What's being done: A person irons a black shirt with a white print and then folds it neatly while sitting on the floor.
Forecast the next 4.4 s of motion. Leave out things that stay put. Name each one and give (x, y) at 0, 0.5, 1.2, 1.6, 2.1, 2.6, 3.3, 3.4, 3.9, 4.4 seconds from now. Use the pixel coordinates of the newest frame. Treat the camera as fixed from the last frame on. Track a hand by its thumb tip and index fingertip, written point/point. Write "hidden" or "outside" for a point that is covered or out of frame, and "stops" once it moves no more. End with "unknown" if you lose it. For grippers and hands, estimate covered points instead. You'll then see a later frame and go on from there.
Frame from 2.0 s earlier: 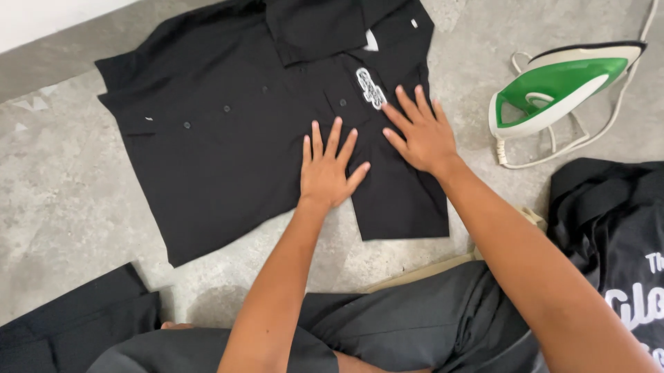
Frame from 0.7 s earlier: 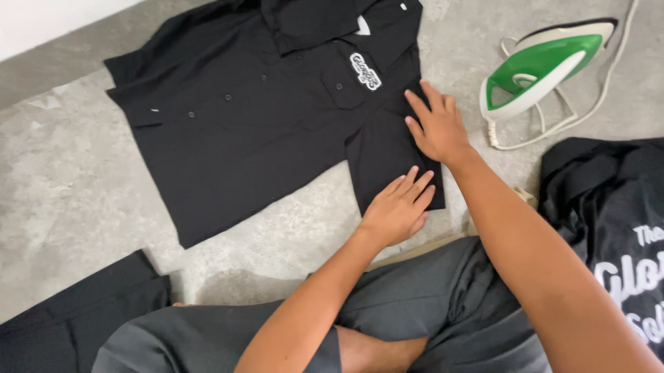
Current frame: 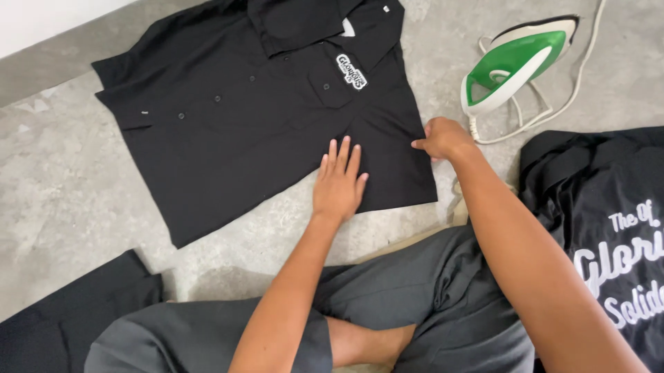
green and white iron: (515, 65) (515, 65) (515, 65) (515, 65) (515, 65) (530, 66) (424, 160) (431, 151) (441, 143) (428, 144)
left hand: (365, 176)/(357, 148) (360, 184)/(352, 151) (352, 188)/(347, 152) (357, 188)/(355, 150) (361, 188)/(355, 153) (368, 190)/(362, 154) (360, 188)/(355, 152) (360, 190)/(355, 153) (359, 189)/(354, 153) (349, 181)/(347, 153)
right hand: (416, 146)/(430, 149) (368, 155)/(371, 123) (373, 155)/(372, 122) (412, 162)/(417, 128) (497, 99)/(536, 83) (514, 89)/(521, 81) (412, 130)/(421, 126) (420, 120)/(427, 116) (428, 115)/(430, 107) (409, 147)/(399, 134)

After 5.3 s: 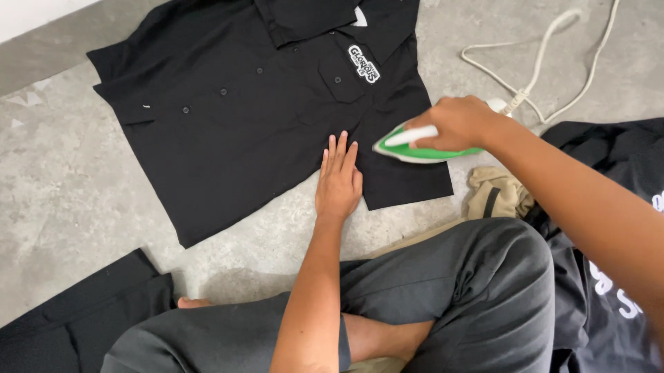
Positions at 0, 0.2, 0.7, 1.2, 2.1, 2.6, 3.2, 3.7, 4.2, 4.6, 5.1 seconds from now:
green and white iron: (436, 137) (431, 157) (428, 159) (434, 157) (429, 161) (425, 180) (426, 171) (433, 163) (429, 192) (430, 199) (430, 192)
left hand: (354, 167)/(354, 143) (349, 167)/(357, 142) (346, 164)/(356, 145) (345, 165)/(355, 146) (343, 165)/(353, 149) (341, 164)/(351, 148) (342, 164)/(347, 150) (342, 166)/(350, 150) (337, 187)/(357, 166) stops
right hand: (419, 145)/(405, 131) (413, 164)/(402, 153) (408, 174)/(407, 162) (416, 175)/(406, 162) (413, 177)/(402, 164) (406, 200)/(398, 191) (408, 184)/(399, 171) (415, 184)/(404, 173) (408, 209)/(398, 197) (408, 221)/(399, 209) (408, 208)/(400, 194)

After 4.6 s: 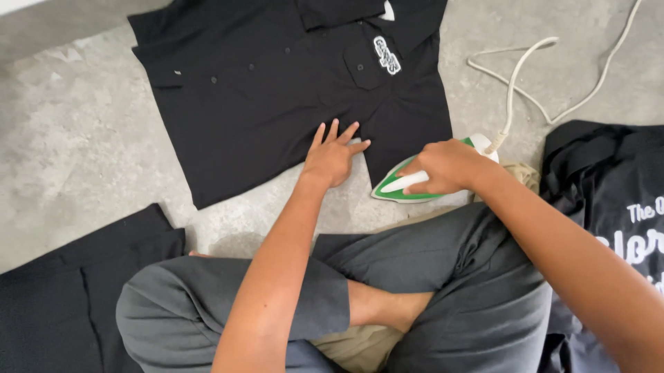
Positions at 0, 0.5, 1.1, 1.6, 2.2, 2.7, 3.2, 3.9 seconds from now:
green and white iron: (434, 172) (434, 167) (455, 117) (441, 96) (431, 113) (426, 133) (431, 138) (514, 100)
left hand: (345, 157)/(365, 143) (345, 156)/(365, 144) (361, 163)/(371, 143) (404, 215)/(412, 192) (403, 214)/(412, 195) (401, 210)/(413, 198) (405, 218)/(398, 225) (468, 180)/(486, 151)
right hand: (412, 189)/(404, 180) (413, 178)/(406, 167) (428, 120)/(424, 104) (421, 112)/(414, 101) (411, 130)/(406, 119) (407, 151)/(401, 143) (413, 160)/(404, 152) (519, 97)/(529, 88)

